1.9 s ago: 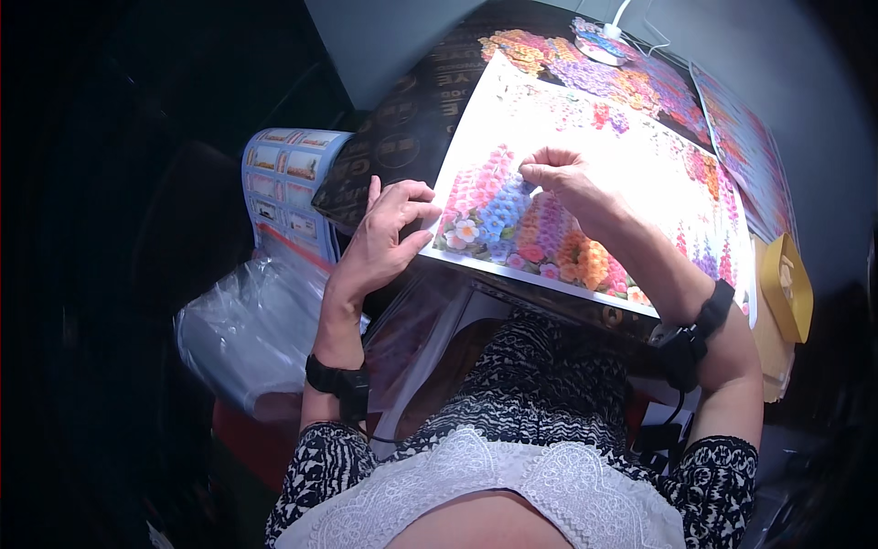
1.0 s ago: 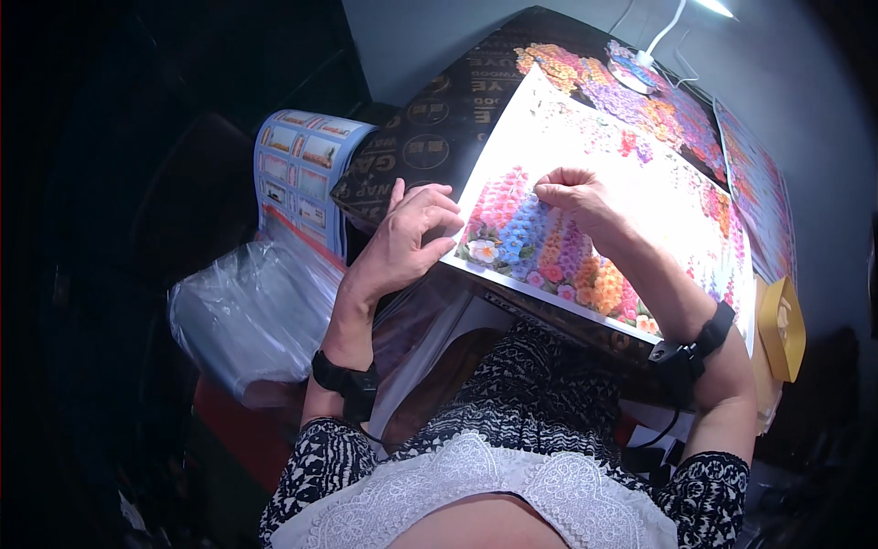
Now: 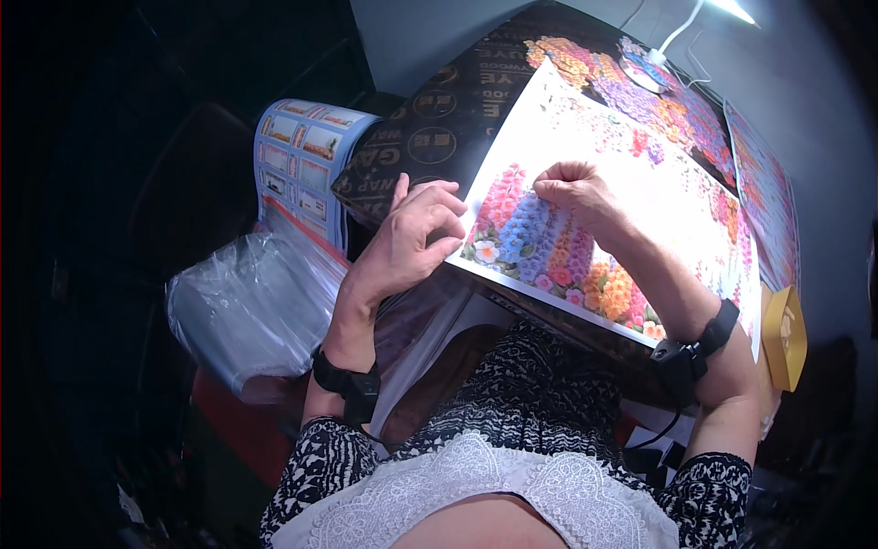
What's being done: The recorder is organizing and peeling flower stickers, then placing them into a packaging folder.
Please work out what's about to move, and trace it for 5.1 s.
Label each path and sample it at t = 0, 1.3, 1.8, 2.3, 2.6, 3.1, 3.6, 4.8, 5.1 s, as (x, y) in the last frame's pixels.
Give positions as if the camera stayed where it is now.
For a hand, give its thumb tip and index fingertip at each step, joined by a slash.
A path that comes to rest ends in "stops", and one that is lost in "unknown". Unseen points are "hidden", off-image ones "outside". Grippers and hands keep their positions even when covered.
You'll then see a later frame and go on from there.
large floral sticker sheet: (626, 205) (626, 205) (626, 205) (626, 205) (626, 205) (626, 205) (626, 205) (644, 222) (627, 215)
left hand: (454, 240)/(455, 241) (452, 243)/(453, 239) (496, 261)/(507, 216) (538, 313)/(519, 227) unknown
right hand: (535, 187)/(535, 192) (531, 186)/(530, 190) (528, 185)/(528, 190) (526, 187)/(523, 186) (533, 173)/(529, 173) (589, 161)/(574, 174) (620, 197)/(600, 208) (790, 334)/(774, 331) (773, 330)/(757, 334)

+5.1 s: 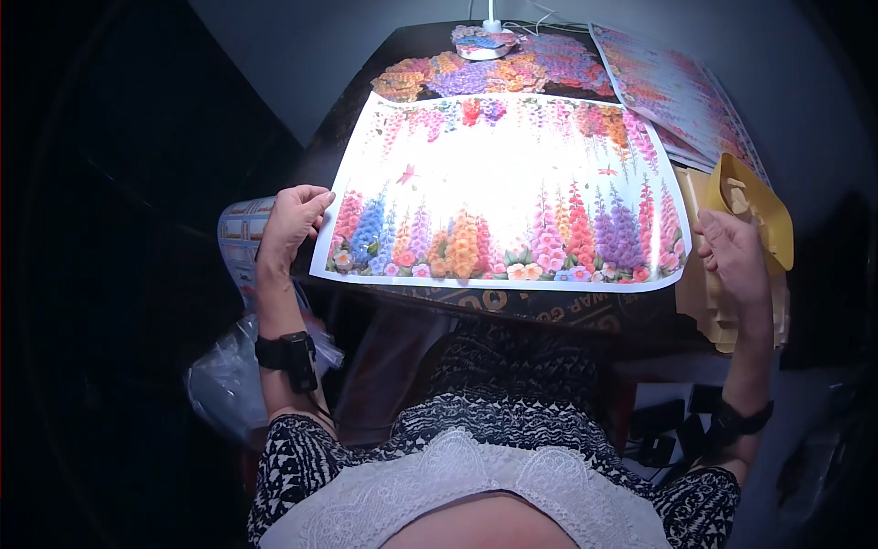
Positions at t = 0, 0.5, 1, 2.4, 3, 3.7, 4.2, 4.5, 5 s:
left hand: (329, 192)/(330, 197) (323, 210)/(329, 214) (325, 206)/(331, 206) (335, 188)/(345, 187) (343, 193)/(353, 189) (341, 188)/(353, 187) (342, 186)/(353, 187) (343, 181)/(356, 181) (340, 190)/(351, 188)
right hand: (706, 211)/(697, 227) (678, 251)/(665, 242) (689, 255)/(678, 251) (665, 221)/(661, 226) (679, 227)/(677, 230) (680, 223)/(674, 224) (676, 216)/(670, 218) (678, 215)/(672, 218) (683, 223)/(677, 227)

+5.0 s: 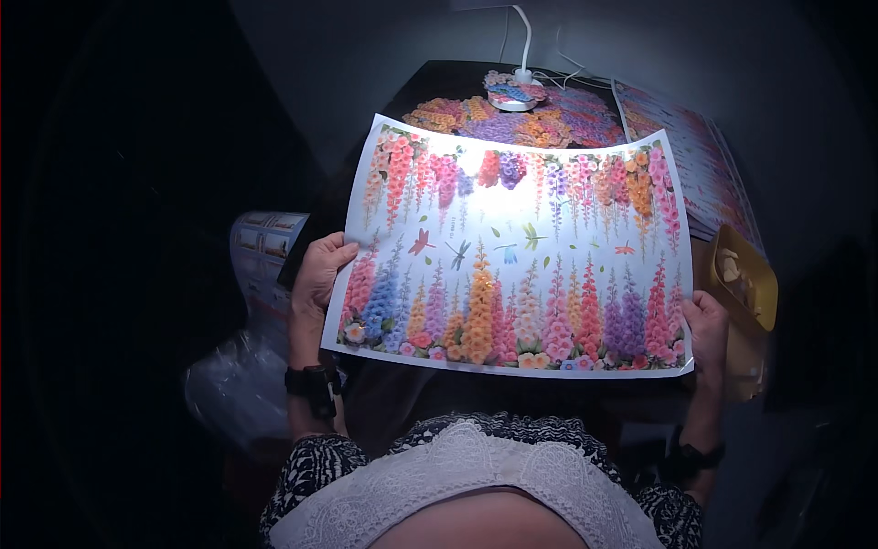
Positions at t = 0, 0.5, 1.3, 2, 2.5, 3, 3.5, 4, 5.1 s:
large floral sticker sheet: (513, 251) (506, 251) (501, 250) (501, 250) (501, 250) (501, 250) (501, 250) (505, 260) (567, 229)
printed Home Decor packaging card: (261, 254) (261, 254) (261, 254) (255, 250) (242, 232) (229, 220) (190, 311) (224, 380) (248, 445)
left hand: (354, 242)/(366, 240) (357, 240)/(369, 240) (283, 278)/(283, 281) (307, 253)/(288, 247) (268, 243)/(261, 240) (199, 261)/(202, 265) (130, 378)/(135, 371) (126, 416)/(137, 403) (174, 417)/(180, 409)
right hand: (685, 298)/(678, 300) (663, 299)/(668, 259) (610, 297)/(620, 260) (652, 259)/(648, 244) (658, 262)/(647, 254) (649, 274)/(643, 270) (586, 339)/(582, 321) (469, 365)/(465, 331) (342, 393)/(318, 385)

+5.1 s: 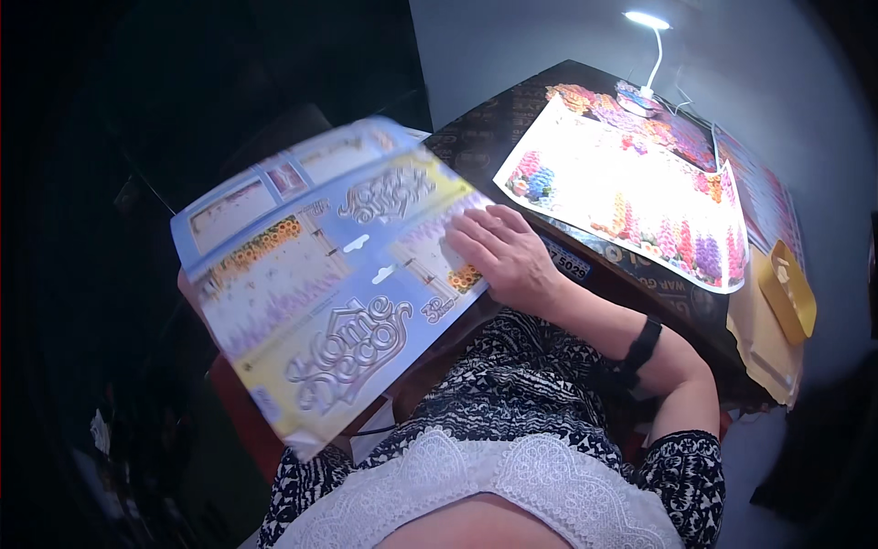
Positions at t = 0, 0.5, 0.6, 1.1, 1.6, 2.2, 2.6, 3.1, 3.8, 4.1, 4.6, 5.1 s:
printed Home Decor packaging card: (322, 261) (416, 203) (438, 201) (489, 169) (511, 161) (508, 145) (478, 158) (490, 198) (491, 221) (494, 218) (521, 193) (511, 209)
left hand: (193, 241)/(205, 238) (280, 247)/(282, 256) (296, 242)/(295, 251) (373, 116)/(379, 113) (428, 106)/(435, 107) (471, 91)/(472, 107) (454, 101)/(461, 110) (472, 133)/(486, 139) (473, 161)/(479, 162) (476, 160)/(482, 163) (484, 178)/(512, 144) (480, 172)/(495, 153)
right hand: (475, 254)/(458, 231) (625, 183)/(616, 178) (637, 177)/(627, 176) (655, 167)/(645, 174) (658, 179)/(656, 189) (615, 141)/(612, 129) (562, 241)/(541, 160) (521, 266)/(525, 221) (513, 256)/(527, 203) (517, 246)/(535, 192) (528, 240)/(542, 196) (521, 236)/(537, 192)

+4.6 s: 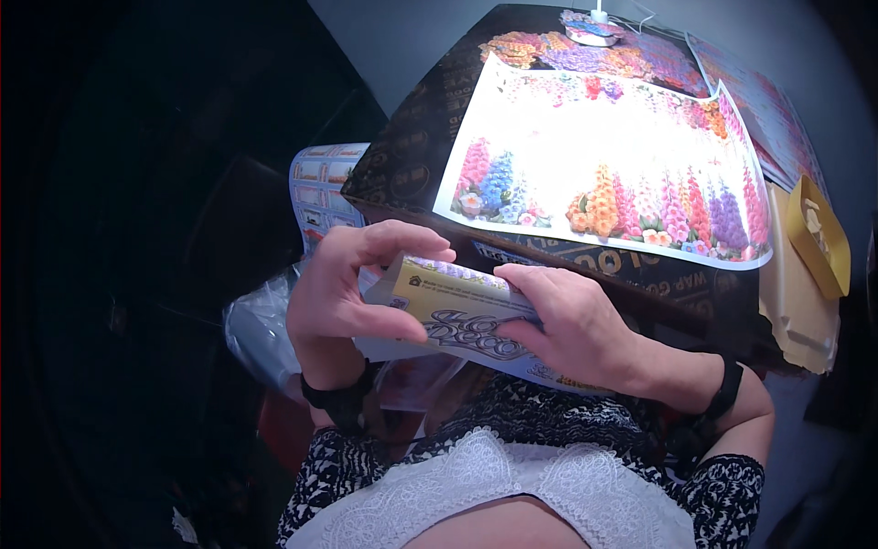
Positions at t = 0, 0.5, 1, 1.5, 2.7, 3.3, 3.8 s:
printed Home Decor packaging card: (473, 323) (469, 337) (485, 333) (504, 340) (505, 346) (501, 322) (509, 321)
left hand: (425, 336)/(442, 254) (422, 304)/(428, 268) (412, 290)/(419, 272) (376, 277)/(388, 264) (346, 280)/(357, 267) (340, 285)/(348, 273) (333, 259)/(340, 250)
right hand: (507, 328)/(505, 277) (497, 334)/(497, 278) (492, 320)/(502, 291) (535, 332)/(545, 283) (536, 365)/(546, 292) (553, 342)/(573, 321) (567, 332)/(568, 308)

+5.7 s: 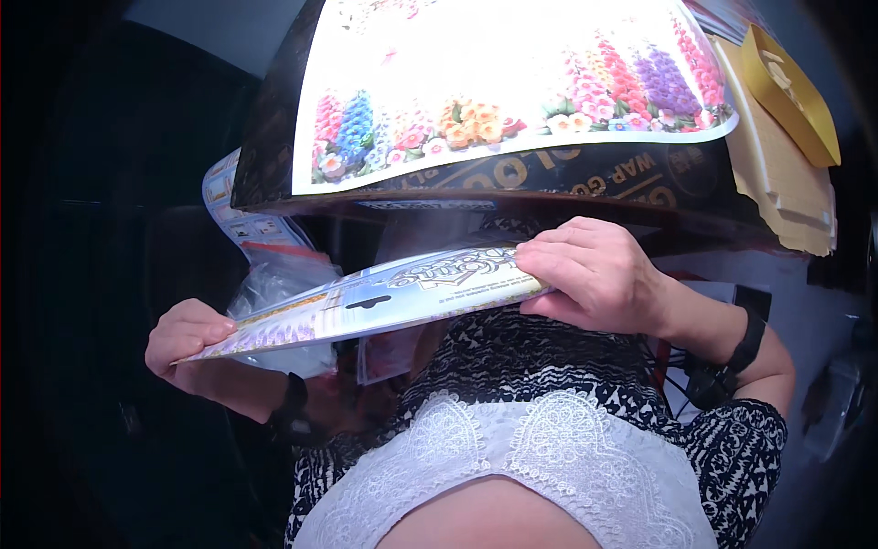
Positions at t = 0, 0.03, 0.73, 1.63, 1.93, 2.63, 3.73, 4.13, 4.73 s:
printed Home Decor packaging card: (377, 302) (377, 301) (379, 283) (323, 286) (327, 295) (339, 246) (315, 267) (288, 289) (201, 276)
left hand: (201, 366)/(204, 339) (203, 365)/(206, 338) (198, 315)/(207, 308) (214, 266)/(214, 258) (227, 258)/(225, 251) (280, 174)/(283, 179) (238, 245)/(243, 239) (174, 312)/(172, 299) (123, 409)/(111, 398)
right hand: (532, 306)/(530, 263) (533, 306)/(531, 264) (540, 265)/(541, 248) (475, 248)/(468, 236) (407, 265)/(423, 242) (403, 197)/(428, 189) (440, 214)/(464, 200) (466, 119)/(444, 132) (465, 172)/(456, 132)

